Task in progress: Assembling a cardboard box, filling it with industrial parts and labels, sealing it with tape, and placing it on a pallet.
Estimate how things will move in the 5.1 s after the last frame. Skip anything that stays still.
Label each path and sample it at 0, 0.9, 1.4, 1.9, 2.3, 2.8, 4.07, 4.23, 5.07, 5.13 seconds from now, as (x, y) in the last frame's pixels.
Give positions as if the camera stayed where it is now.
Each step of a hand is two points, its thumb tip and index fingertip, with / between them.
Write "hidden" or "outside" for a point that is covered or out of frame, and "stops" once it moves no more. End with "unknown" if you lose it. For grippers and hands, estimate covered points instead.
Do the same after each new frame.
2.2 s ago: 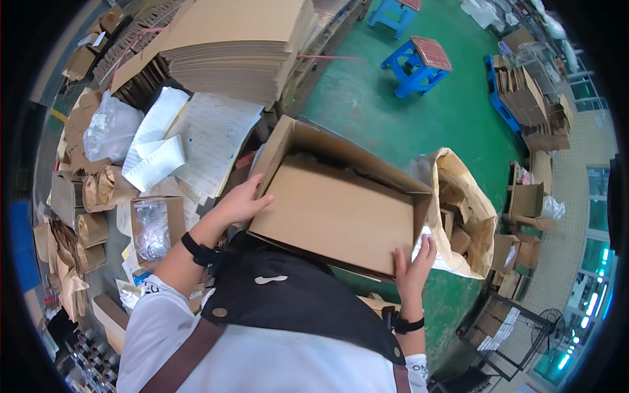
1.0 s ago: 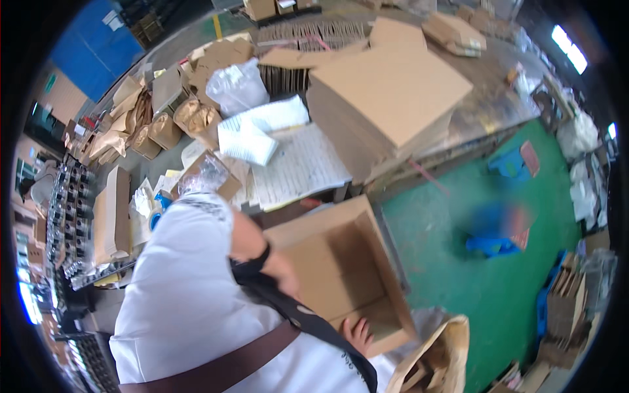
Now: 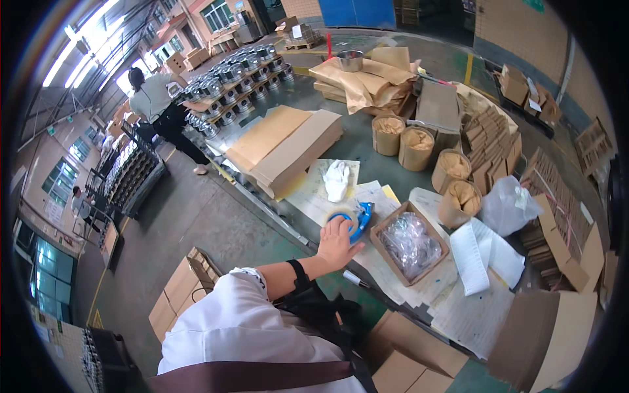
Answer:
brown cardboard box: (408, 373) (389, 392) (393, 386) (383, 390) stops
blue tape dispenser: (354, 220) outside outside outside outside (428, 389) outside outside outside outside
left hand: (365, 249)/(359, 226) outside (418, 374)/(428, 356) (418, 385)/(426, 374) outside (427, 358)/(424, 355) outside outside outside outside
right hand: outside outside outside outside outside (392, 392)/outside outside outside outside outside

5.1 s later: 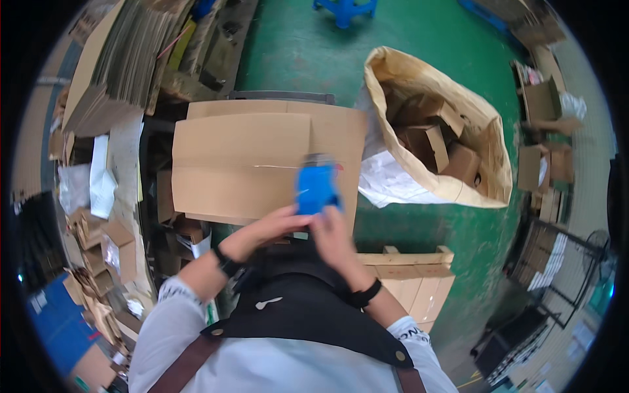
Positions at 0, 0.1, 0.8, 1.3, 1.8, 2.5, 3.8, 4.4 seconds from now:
brown cardboard box: (243, 167) (243, 167) (259, 170) (250, 163) (235, 206) (242, 207) (454, 279) (493, 303)
blue tape dispenser: (317, 187) (273, 197) (127, 153) hidden hidden hidden hidden hidden
left hand: (308, 222)/(317, 211) (278, 226)/(286, 212) (141, 166)/(125, 158) (222, 134)/(234, 142) (218, 124)/(227, 135) (242, 115)/(250, 121) (519, 254)/(501, 261) (519, 305)/(510, 304)
right hand: (313, 217)/(317, 215) (288, 232)/(294, 224) (337, 180)/(326, 177) (307, 187)/(305, 183) (290, 249)/(276, 241) (290, 255)/(274, 249) (418, 328)/(421, 315) (472, 323)/(474, 312)

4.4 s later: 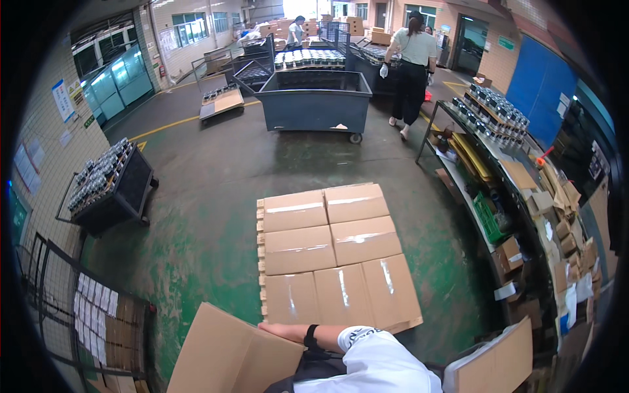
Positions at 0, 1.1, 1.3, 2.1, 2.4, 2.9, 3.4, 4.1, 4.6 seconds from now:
brown cardboard box: (234, 356) (225, 232) (242, 229) (279, 228) (284, 226) (292, 224) (289, 223) (298, 223) (282, 206)
left hand: (168, 344)/(185, 343) (220, 179)/(220, 183) (258, 180)/(257, 185) (262, 196)/(264, 206) (260, 206)/(269, 213) (265, 206)/(269, 214) (268, 201)/(269, 210) (262, 207)/(271, 214) (259, 221)/(264, 232)
right hand: (259, 325)/(256, 335) (249, 276)/(242, 278) (239, 277)/(234, 277) (299, 271)/(294, 273) (323, 246)/(318, 253) (321, 240)/(318, 247) (323, 241)/(320, 248) (329, 241)/(328, 253) (284, 195)/(299, 191)

